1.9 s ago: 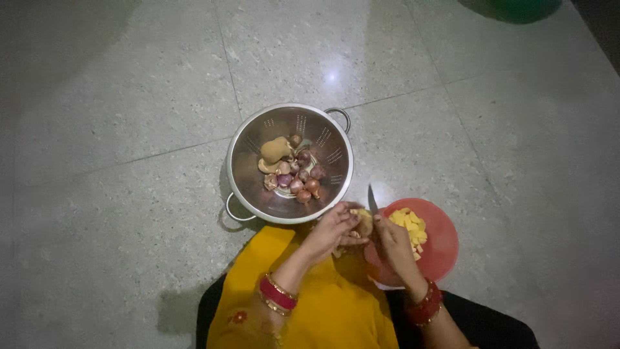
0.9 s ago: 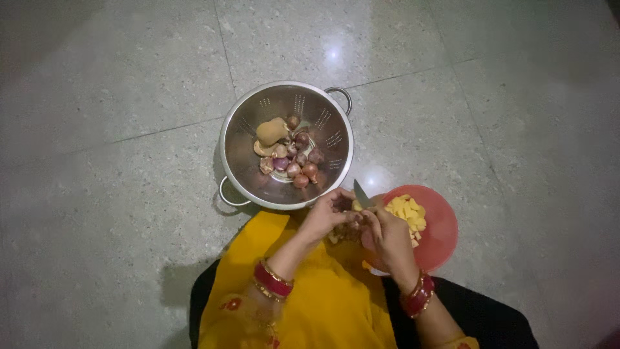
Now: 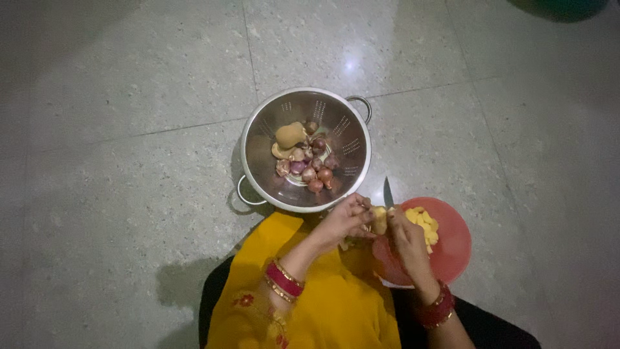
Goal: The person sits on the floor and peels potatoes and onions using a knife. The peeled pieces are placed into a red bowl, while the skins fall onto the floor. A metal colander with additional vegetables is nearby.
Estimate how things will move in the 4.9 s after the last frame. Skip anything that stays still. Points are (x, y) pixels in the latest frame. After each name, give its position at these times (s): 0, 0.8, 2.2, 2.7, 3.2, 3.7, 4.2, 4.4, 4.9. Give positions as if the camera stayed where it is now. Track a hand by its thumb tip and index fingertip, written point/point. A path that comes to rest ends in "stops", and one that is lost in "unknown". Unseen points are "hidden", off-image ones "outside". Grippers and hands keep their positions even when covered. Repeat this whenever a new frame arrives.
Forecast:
small kitchen knife: (389, 203) (390, 204) (381, 214) (376, 214) (390, 210) (380, 212) (382, 214) (390, 211) (382, 212)
small potato: (379, 219) (379, 216) (371, 214) (367, 213) (374, 212) (371, 212) (372, 212) (377, 219) (373, 215)
right hand: (392, 217)/(383, 223) (391, 222)/(386, 219) (382, 225)/(378, 226) (383, 222)/(376, 230) (385, 221)/(377, 224) (380, 223)/(377, 224) (381, 223)/(377, 220) (389, 220)/(385, 221) (388, 221)/(383, 230)

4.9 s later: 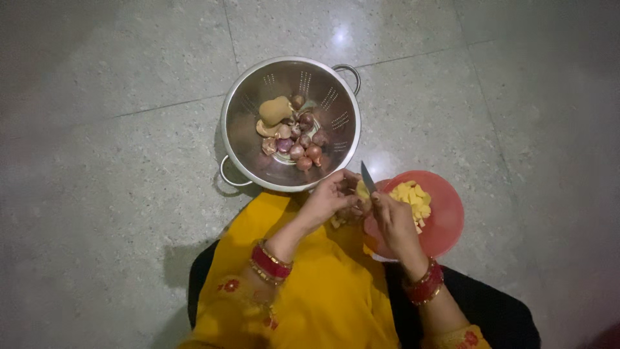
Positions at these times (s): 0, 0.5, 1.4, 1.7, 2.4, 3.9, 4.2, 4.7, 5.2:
right hand: (378, 197)/(374, 206) (373, 199)/(372, 201) (370, 204)/(363, 206) (372, 203)/(367, 204) (357, 212)/(367, 203) (361, 206)/(371, 198) (360, 206)/(371, 205) (366, 199)/(358, 198) (376, 200)/(369, 213)

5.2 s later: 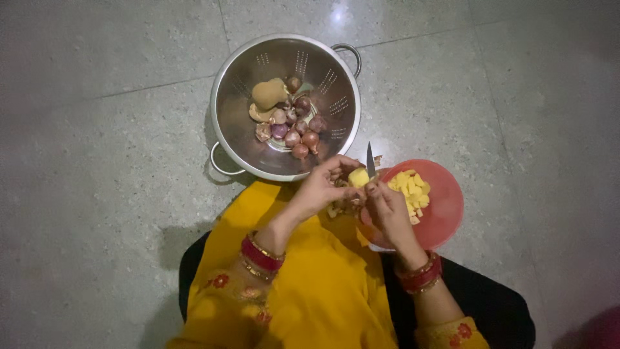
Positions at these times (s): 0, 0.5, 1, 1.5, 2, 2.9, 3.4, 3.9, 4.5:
small kitchen knife: (372, 171) (366, 172) (375, 174) (370, 175) (366, 181) (359, 180) (380, 182) (373, 176) (362, 184)
right hand: (373, 185)/(365, 198) (372, 185)/(363, 189) (372, 190)/(357, 190) (368, 190)/(363, 194) (364, 191)/(366, 194) (362, 190)/(364, 195) (389, 179)/(375, 210) (364, 190)/(366, 191) (363, 193)/(362, 200)

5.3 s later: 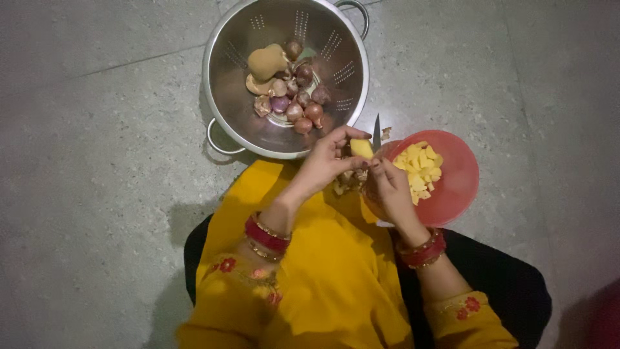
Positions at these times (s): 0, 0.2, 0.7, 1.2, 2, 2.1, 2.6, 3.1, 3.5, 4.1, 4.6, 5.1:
small kitchen knife: (377, 143) (370, 150) (383, 147) (376, 150) (378, 154) (377, 154) (369, 157) (377, 157) (366, 157) (370, 148) (367, 152) (361, 156)
small potato: (361, 149) (356, 149) (366, 151) (361, 150) (362, 155) (361, 153) (358, 152) (362, 154) (357, 166) (360, 155) (359, 157) (350, 143)
left hand: (364, 161)/(366, 138) (362, 159)/(362, 137) (362, 170)/(372, 136) (363, 167)/(362, 140) (360, 164)/(366, 138) (360, 164)/(365, 138) (361, 164)/(366, 141) (360, 148)/(367, 144) (356, 144)/(362, 144) (354, 141)/(351, 140) (353, 142)/(356, 142) (334, 132)/(336, 137)
right hand: (377, 161)/(367, 174) (372, 164)/(364, 169) (372, 172)/(367, 166) (373, 165)/(365, 173) (365, 173)/(372, 162) (366, 172)/(371, 165) (366, 170)/(366, 172) (380, 160)/(368, 180) (354, 179)/(357, 165) (368, 164)/(368, 176) (363, 167)/(368, 172) (373, 158)/(363, 186)

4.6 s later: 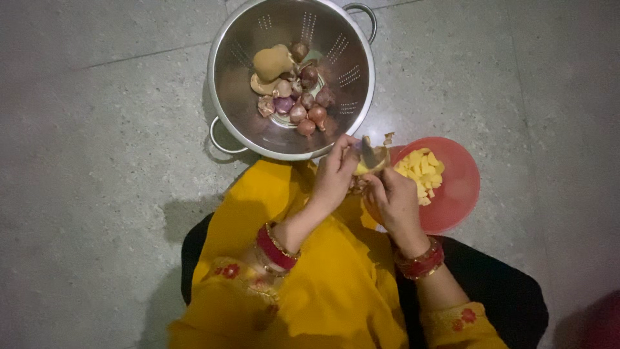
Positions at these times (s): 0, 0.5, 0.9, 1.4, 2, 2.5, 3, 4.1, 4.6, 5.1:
small kitchen knife: (370, 160) (364, 163) (368, 166) (359, 171) (359, 163) (380, 170) (456, 164) (429, 156) (403, 164) (396, 187)
small potato: (362, 164) (353, 149) (352, 170) (353, 175) (348, 157) (365, 147) (399, 166) (413, 164) (407, 164) (397, 141)
left hand: (356, 149)/(360, 149) (337, 138)/(339, 142) (340, 138)/(361, 154) (341, 140)/(360, 161) (342, 140)/(352, 144) (365, 157)/(372, 127) (404, 176)/(400, 158) (415, 172)/(416, 156) (414, 167)/(414, 156) (395, 155)/(392, 136)
right hand: (366, 175)/(371, 180) (376, 165)/(365, 193) (352, 184)/(354, 174) (349, 186)/(357, 187) (372, 164)/(364, 181) (399, 173)/(378, 194) (444, 187)/(449, 178) (412, 178)/(431, 176) (409, 179)/(418, 186) (408, 186)/(412, 193)

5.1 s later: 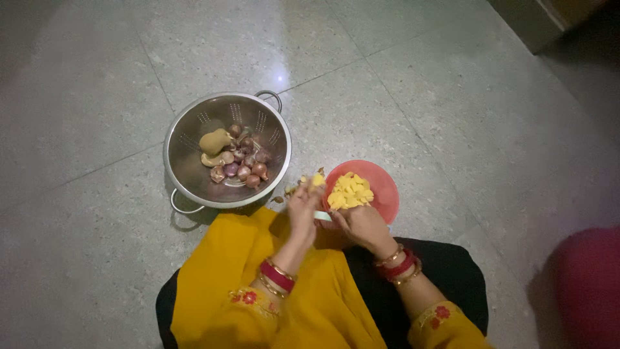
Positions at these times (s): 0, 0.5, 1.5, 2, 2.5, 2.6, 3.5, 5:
small kitchen knife: (327, 217) (397, 176) (335, 187) (320, 198) (330, 191) stops
small potato: (318, 181) (313, 184) (327, 194) (324, 199) stops
red plastic bowl: (360, 198) (357, 200) (332, 195) stops
left hand: (318, 192)/(314, 179) (305, 184)/(311, 177) (316, 189)/(322, 186) (311, 198)/(315, 186) (311, 192)/(316, 188) (311, 193)/(315, 188) (325, 203)/(327, 193) (324, 199)/(327, 195)
right hand: (334, 213)/(343, 220) (385, 185)/(399, 195) (328, 202)/(328, 201) (323, 205)/(330, 208) (321, 206)/(332, 204) (322, 206)/(331, 205) (323, 205)/(339, 201) (321, 204)/(338, 205)

